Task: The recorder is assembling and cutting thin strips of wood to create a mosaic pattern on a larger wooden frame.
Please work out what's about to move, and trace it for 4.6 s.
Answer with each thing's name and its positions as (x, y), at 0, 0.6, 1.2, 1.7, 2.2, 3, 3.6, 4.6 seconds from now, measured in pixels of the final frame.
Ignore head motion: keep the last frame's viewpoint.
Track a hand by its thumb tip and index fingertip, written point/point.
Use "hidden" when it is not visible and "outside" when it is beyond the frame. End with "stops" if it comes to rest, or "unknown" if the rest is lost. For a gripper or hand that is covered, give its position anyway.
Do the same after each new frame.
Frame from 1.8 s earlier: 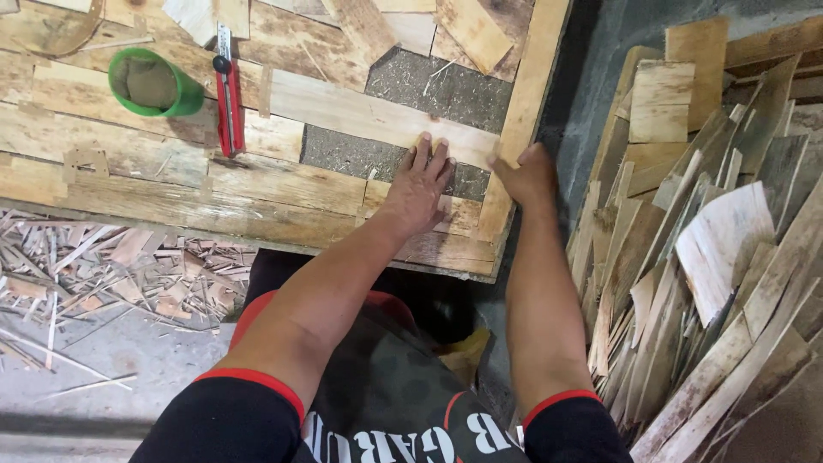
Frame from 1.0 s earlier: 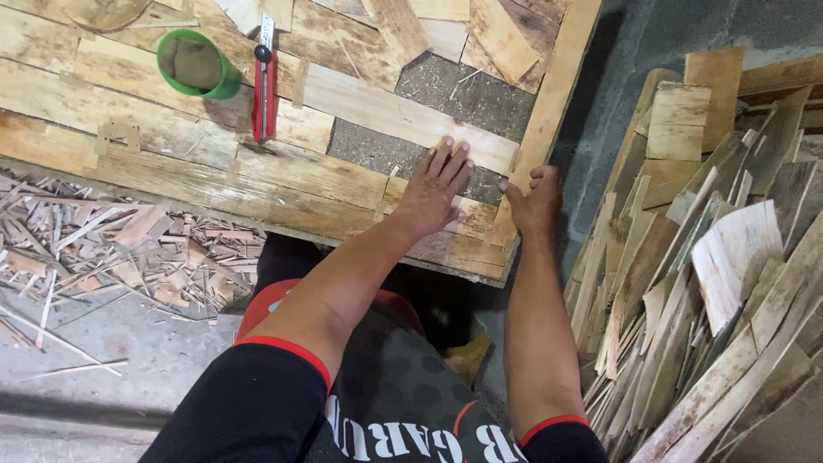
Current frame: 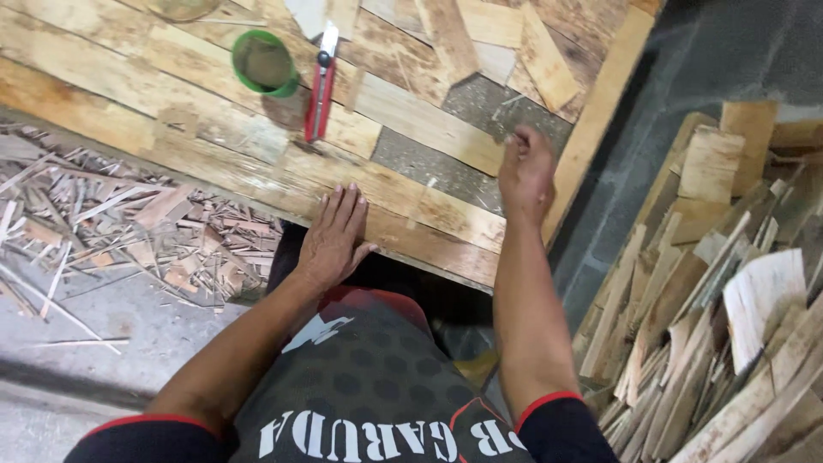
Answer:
brown mottled wood strip: (445, 35) outside (518, 61) (484, 181) (478, 183) (470, 182) stops
left hand: (376, 248)/(362, 198) (356, 255)/(341, 208) (378, 235)/(364, 186) (398, 219)/(385, 163) (399, 219)/(390, 165) stops
right hand: (511, 140)/(519, 131) (453, 73)/(480, 45) (602, 136)/(603, 135) (572, 205)/(579, 195) (559, 211)/(569, 204) (552, 226)/(557, 210) (543, 232)/(548, 221) (518, 237)/(530, 222)

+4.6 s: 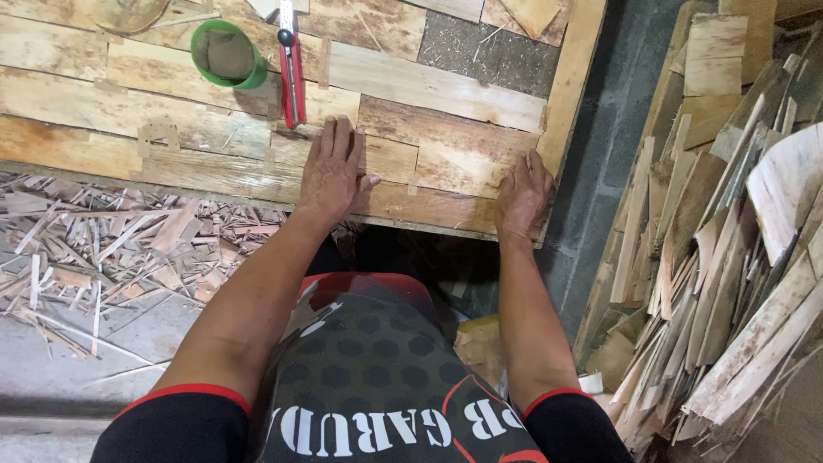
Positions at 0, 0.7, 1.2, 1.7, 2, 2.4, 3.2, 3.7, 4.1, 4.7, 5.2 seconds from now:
left hand: (378, 178)/(358, 126) (378, 176)/(358, 123) (358, 161)/(359, 133) (354, 157)/(360, 130) (354, 138)/(361, 133) (349, 133)/(360, 127) (352, 138)/(360, 130) (348, 135)/(359, 129) (347, 138)/(359, 130) (362, 137)/(362, 121) (368, 136)/(364, 121)
right hand: (508, 176)/(518, 156) (503, 179)/(514, 154) (501, 176)/(517, 152) (499, 172)/(535, 137) (514, 171)/(521, 142) (518, 166)/(520, 139) (508, 163)/(520, 142) (497, 164)/(518, 142) (495, 164)/(520, 145) (505, 160)/(530, 132) (491, 156)/(516, 124)

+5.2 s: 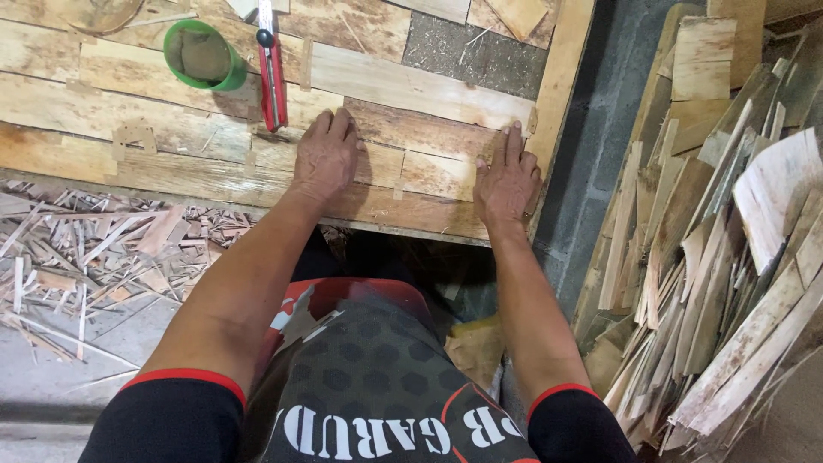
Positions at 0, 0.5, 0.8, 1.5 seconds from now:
left hand: (355, 144)/(350, 129) (380, 139)/(382, 116) (442, 150)/(473, 121) (463, 155)/(490, 131)
right hand: (481, 163)/(506, 131) (477, 161)/(504, 131) (478, 162)/(504, 132) (526, 170)/(539, 123)

